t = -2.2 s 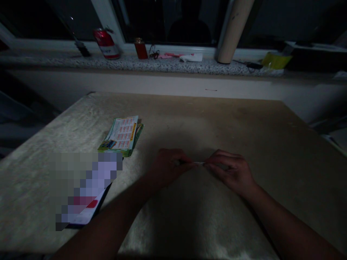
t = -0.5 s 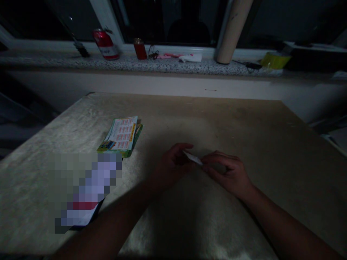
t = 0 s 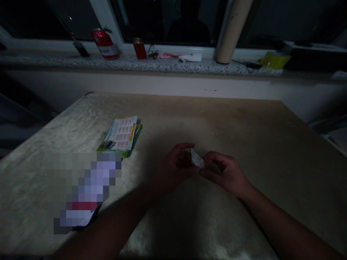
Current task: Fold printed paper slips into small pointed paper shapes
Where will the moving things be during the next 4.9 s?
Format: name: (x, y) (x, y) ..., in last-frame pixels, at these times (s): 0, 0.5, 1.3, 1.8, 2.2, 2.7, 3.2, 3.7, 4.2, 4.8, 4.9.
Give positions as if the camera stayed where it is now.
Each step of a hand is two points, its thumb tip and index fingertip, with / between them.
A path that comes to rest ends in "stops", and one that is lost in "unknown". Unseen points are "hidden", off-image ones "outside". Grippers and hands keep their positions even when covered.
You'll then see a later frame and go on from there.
small pointed folded paper shape: (197, 160) (199, 163) (197, 162) (196, 161) (196, 161) (195, 166) (197, 173) (197, 175) (196, 171) (194, 161) (194, 160)
left hand: (199, 171)/(194, 147) (199, 171)/(195, 149) (199, 172)/(194, 151) (197, 169)/(194, 153) (196, 169)/(195, 153) (198, 170)/(194, 155) (200, 175)/(199, 160) (201, 179)/(200, 164) (200, 174)/(199, 160) (194, 170)/(196, 153) (193, 170)/(195, 154)
right hand: (200, 172)/(203, 167) (204, 168)/(203, 171) (201, 167)/(199, 169) (200, 169)/(199, 171) (200, 170)/(197, 172) (204, 168)/(202, 167) (200, 179)/(196, 173) (199, 182)/(193, 178) (200, 176)/(197, 172) (204, 170)/(204, 168) (205, 169)/(204, 167)

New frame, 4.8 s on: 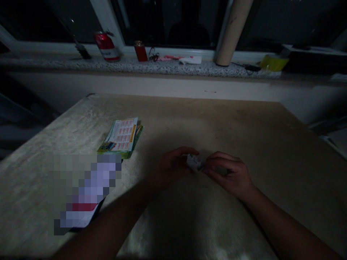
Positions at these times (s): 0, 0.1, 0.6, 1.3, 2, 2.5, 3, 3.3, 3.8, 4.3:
small pointed folded paper shape: (194, 162) (194, 162) (196, 159) (194, 158) (195, 158) (193, 158) (179, 134) (175, 132) stops
left hand: (194, 171)/(197, 155) (193, 171)/(195, 156) (192, 161)/(193, 158) (185, 162)/(190, 154) (178, 158)/(182, 153) (178, 158)/(182, 152) (167, 144)/(168, 139) (167, 143)/(167, 133) (171, 143)/(172, 133) (171, 145)/(172, 133)
right hand: (204, 171)/(204, 169) (205, 171)/(204, 169) (206, 164)/(202, 161) (207, 162)/(203, 156) (212, 151)/(208, 149) (205, 161)/(201, 161) (189, 141)/(186, 142) (178, 136)/(179, 138) (183, 137)/(182, 132) (181, 138)/(176, 135)

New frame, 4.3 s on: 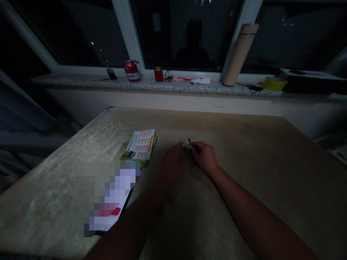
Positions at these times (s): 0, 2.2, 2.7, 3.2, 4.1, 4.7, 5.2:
green and white printed paper slip: (140, 144) (139, 145) (182, 133) (210, 172) (213, 174) (212, 172) (219, 173)
left hand: (184, 154)/(184, 143) (186, 164)/(189, 152) (183, 157)/(185, 146) (198, 184)/(205, 172) (202, 175)/(202, 164) (206, 181)/(208, 168) (209, 174)/(197, 152)
right hand: (193, 149)/(188, 145) (151, 150)/(151, 149) (201, 127)/(204, 127) (217, 159)/(216, 156) (224, 175)/(229, 184) (218, 168)/(225, 176) (231, 159)/(232, 164)

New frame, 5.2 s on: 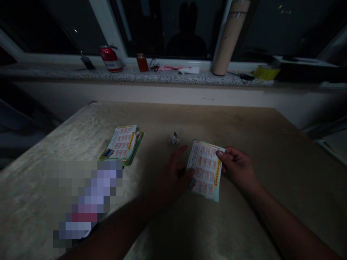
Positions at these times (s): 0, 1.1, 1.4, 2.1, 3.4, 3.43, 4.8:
green and white printed paper slip: (205, 170) (201, 169) (200, 168) (199, 167) (200, 167) (200, 167) hidden
left hand: (194, 171)/(184, 148) (192, 172)/(188, 158) (190, 168)/(187, 154) (211, 206)/(206, 176) stops
right hand: (218, 154)/(219, 159) (210, 174)/(208, 176) (207, 169)/(207, 164) (207, 167)/(206, 159) (217, 163)/(210, 149) stops

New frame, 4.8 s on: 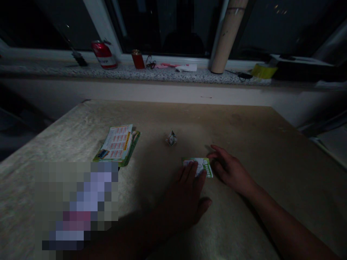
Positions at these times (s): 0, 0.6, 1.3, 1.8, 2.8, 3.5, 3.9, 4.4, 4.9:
right hand: (216, 163)/(209, 147) (215, 163)/(209, 148) (215, 163)/(209, 148) (214, 164)/(209, 149) (215, 163)/(208, 149) (210, 166)/(203, 150) (205, 168)/(197, 153) (207, 168)/(197, 154) (204, 169)/(197, 154)

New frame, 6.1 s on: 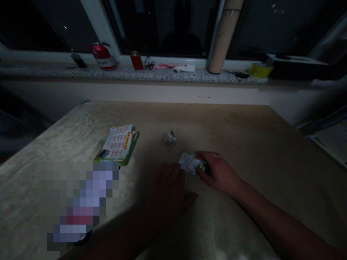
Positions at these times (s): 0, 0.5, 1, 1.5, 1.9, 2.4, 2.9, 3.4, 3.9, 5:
green and white printed paper slip: (191, 163) (188, 161) (189, 161) (194, 163) (194, 163) (193, 163) (193, 163) (196, 164) (197, 165) (200, 162)
left hand: (195, 194)/(185, 175) (181, 166)/(180, 164) (182, 169)/(182, 169) (194, 183)/(196, 177) (191, 181)/(191, 176) (186, 176)/(184, 176) (183, 173)/(181, 171) (190, 181)/(191, 170) (190, 182)/(191, 169) (188, 164)/(189, 164)
right hand: (199, 169)/(195, 156) (198, 169)/(194, 158) (199, 168)/(194, 158) (199, 168)/(198, 154) (196, 169)/(197, 155) (196, 170)/(197, 155) (195, 170)/(197, 156) (199, 171)/(198, 155) (207, 176)/(201, 152) (214, 160)/(210, 158)

